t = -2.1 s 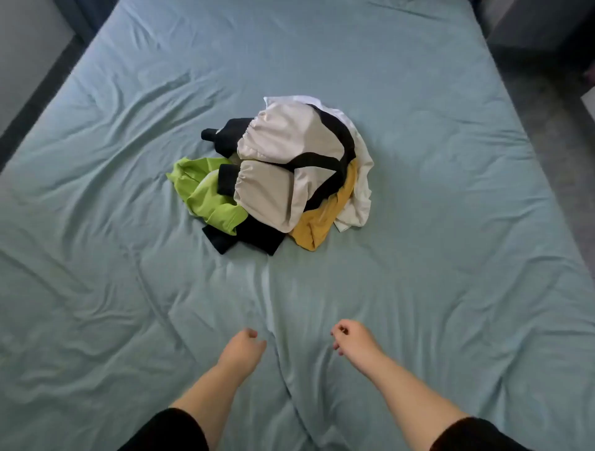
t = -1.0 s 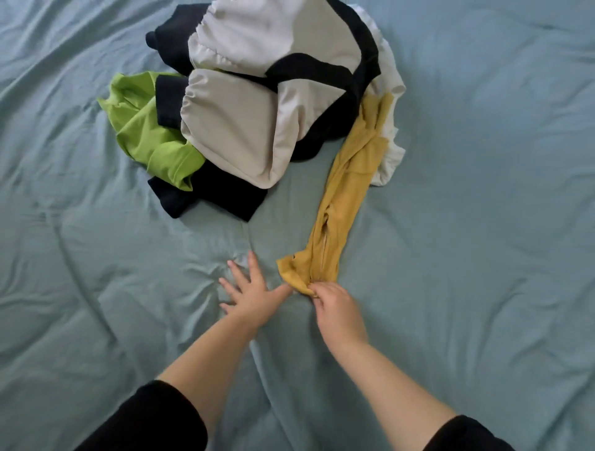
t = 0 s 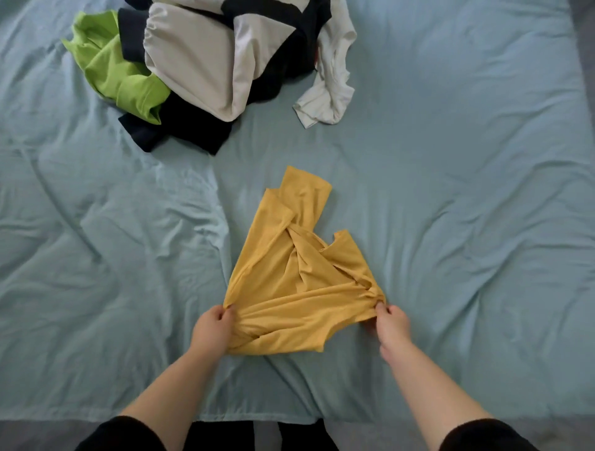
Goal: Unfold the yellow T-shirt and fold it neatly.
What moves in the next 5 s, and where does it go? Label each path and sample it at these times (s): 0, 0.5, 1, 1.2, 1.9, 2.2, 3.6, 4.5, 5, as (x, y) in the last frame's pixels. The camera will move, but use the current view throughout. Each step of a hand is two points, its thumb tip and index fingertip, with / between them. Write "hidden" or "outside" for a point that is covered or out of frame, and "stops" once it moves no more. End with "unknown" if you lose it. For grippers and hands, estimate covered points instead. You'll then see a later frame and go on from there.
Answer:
yellow T-shirt: (297, 279) (307, 280) (312, 271) (315, 279) (349, 251) (362, 217) (351, 280) (347, 312) (348, 309)
left hand: (230, 305)/(234, 323) (275, 288)/(264, 283) (354, 287)/(356, 289) (343, 250)/(345, 258) (305, 225)/(309, 226) (316, 187)/(304, 167) (277, 324)/(279, 333) (277, 404)/(270, 402) (275, 335)/(268, 337)
right hand: (377, 304)/(370, 309) (355, 287)/(353, 285) (364, 304)/(373, 291) (345, 317)/(345, 316) (412, 249)/(409, 247) (419, 207)/(421, 196) (401, 341)/(402, 351) (423, 412)/(437, 414) (356, 348)/(364, 310)

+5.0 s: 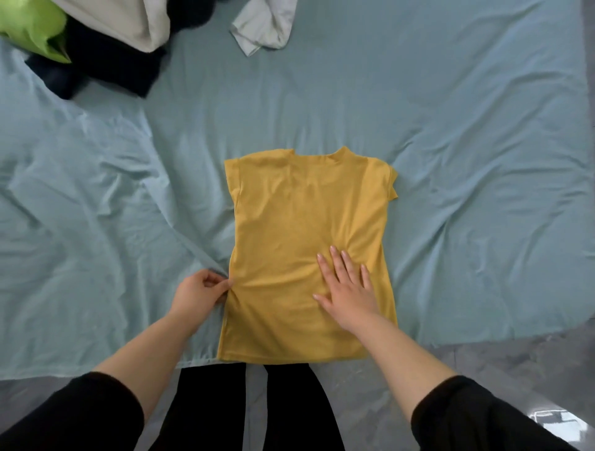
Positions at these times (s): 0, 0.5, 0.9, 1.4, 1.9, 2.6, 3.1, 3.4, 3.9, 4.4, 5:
yellow T-shirt: (307, 253) (300, 256) (301, 254) (298, 249) (291, 247) (303, 257) (306, 252) (301, 253) (302, 255) stops
left hand: (232, 284)/(224, 287) (251, 185)/(240, 179) (243, 176)/(234, 179) (209, 170)/(202, 179) (213, 175)/(191, 140) (332, 225)/(314, 172) (348, 225)/(319, 171) (348, 227)/(319, 173) (347, 228)/(319, 172) (317, 193)/(307, 156) (282, 291)/(272, 243)
right hand: (316, 290)/(323, 252) (261, 171)/(257, 141) (259, 159)/(260, 153) (271, 145)/(274, 145) (251, 176)/(257, 146) (389, 209)/(395, 207) (429, 189)/(428, 190) (433, 176)/(431, 179) (417, 199)/(419, 196) (331, 189)/(339, 161) (324, 260)/(337, 226)

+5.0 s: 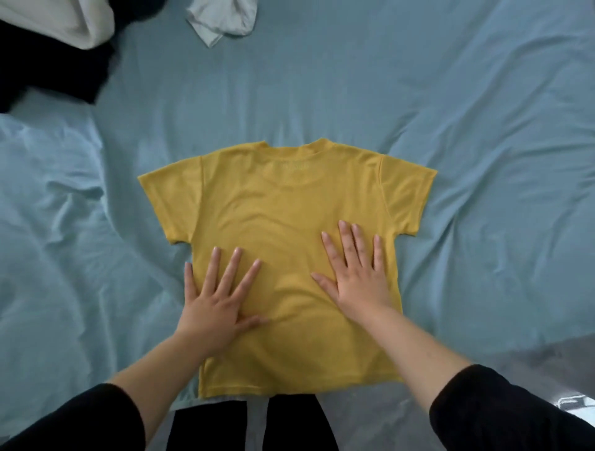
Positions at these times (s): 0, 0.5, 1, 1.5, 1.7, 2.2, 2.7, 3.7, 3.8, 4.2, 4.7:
yellow T-shirt: (296, 265) (296, 265) (294, 260) (299, 278) (300, 279) (297, 259) (294, 237) (294, 221) (296, 221) stops
left hand: (269, 315)/(254, 259) (239, 378)/(207, 322) (210, 380)/(209, 381) (197, 411)/(201, 405) (193, 412)/(198, 393) (190, 300)/(196, 299) (174, 217)/(180, 224) (211, 191)/(174, 165) (263, 206)/(237, 167) (287, 229)/(261, 183) (309, 252)/(297, 191)
right hand: (316, 273)/(328, 233) (340, 357)/(361, 317) (393, 362)/(402, 362) (424, 377)/(426, 373) (428, 369)/(433, 363) (410, 276)/(410, 268) (423, 203)/(419, 201) (384, 172)/(400, 152) (327, 195)/(335, 163) (313, 219)/(327, 182) (390, 242)/(405, 217)

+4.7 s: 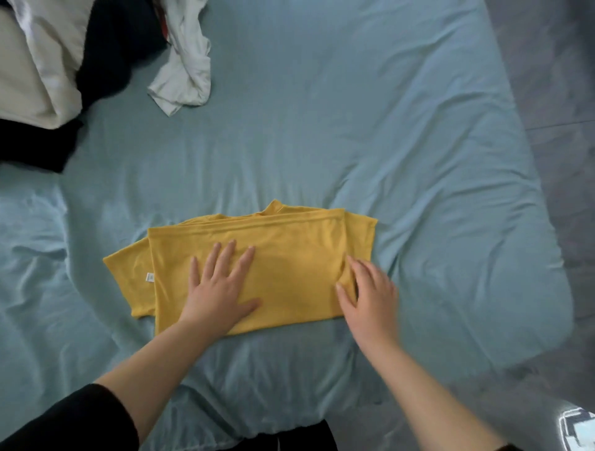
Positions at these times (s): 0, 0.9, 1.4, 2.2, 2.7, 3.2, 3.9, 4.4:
yellow T-shirt: (251, 270) (274, 255) (262, 264) (253, 270) (243, 278) (215, 279) (228, 276) (235, 275)
left hand: (264, 299)/(249, 242) (359, 216)/(358, 225) (331, 228)/(340, 224) (312, 253)/(310, 224) (143, 291)/(137, 277) (142, 282)/(140, 275) (154, 285)/(154, 282) (175, 300)/(166, 302)
right hand: (339, 284)/(351, 260) (350, 268)/(359, 271) (354, 278)/(353, 271) (334, 287)/(329, 269) (177, 278)/(169, 273) (138, 258)/(145, 258) (178, 226)/(179, 237) (152, 264)/(172, 258)

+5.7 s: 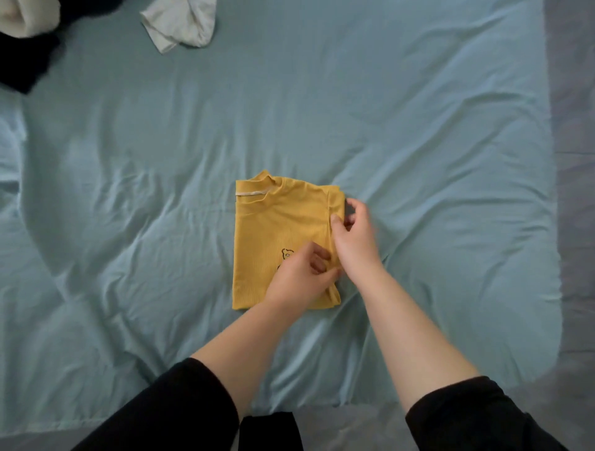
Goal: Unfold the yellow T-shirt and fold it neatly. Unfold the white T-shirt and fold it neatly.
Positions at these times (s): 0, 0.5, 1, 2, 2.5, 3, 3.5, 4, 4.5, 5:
yellow T-shirt: (288, 242) (288, 243) (289, 247) (332, 148) (338, 152) stops
white T-shirt with red print: (181, 22) (181, 22) (181, 22) (181, 22) (181, 22) (181, 22) (181, 22) outside (137, 22) (123, 64)
left hand: (339, 269)/(328, 261) (290, 239)/(283, 189) (259, 203)/(239, 200) (295, 107)/(272, 84) (310, 202)/(297, 148) (90, 182)/(21, 134) (66, 127)/outside (96, 135)/outside (95, 139)/outside (136, 159)/(150, 130)
right hand: (334, 214)/(343, 200) (301, 237)/(313, 202) (330, 222)/(337, 228) (377, 127)/(383, 117) (339, 188)/(354, 159) (193, 199)/(180, 189) (120, 139)/(123, 111) (166, 40)/(172, 47) (136, 110)/(143, 126) (118, 178)/(126, 209)

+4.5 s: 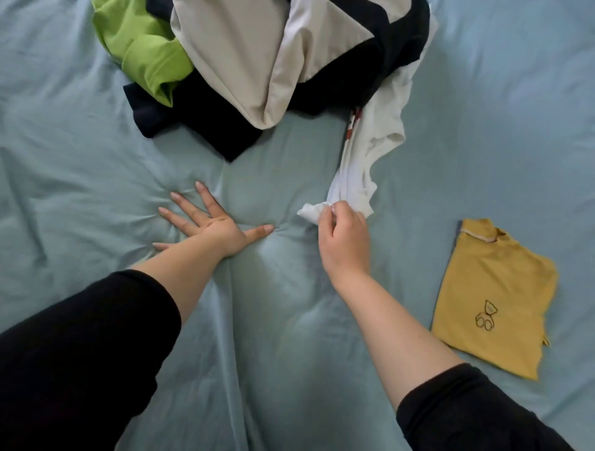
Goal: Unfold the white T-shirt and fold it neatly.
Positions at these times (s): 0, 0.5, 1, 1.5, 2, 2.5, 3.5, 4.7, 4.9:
white T-shirt with red print: (372, 144) (379, 195) (365, 297) (339, 412) outside (282, 443) (276, 280) (251, 297) (266, 309)
left hand: (281, 222)/(193, 181) (332, 265)/(342, 233) (317, 336)/(312, 293) (331, 387)/(303, 401) (368, 414)/(342, 431) (278, 289)/(270, 317) (219, 170)/(225, 159) (168, 358)/(169, 370) (148, 348)/(142, 356)
right hand: (329, 208)/(329, 223) (346, 304)/(341, 335) (355, 355)/(352, 335) (399, 426)/(398, 410) outside/(378, 444) (361, 433)/(375, 411) (399, 205)/(399, 182) (274, 373)/(271, 391) (364, 437)/(353, 435)

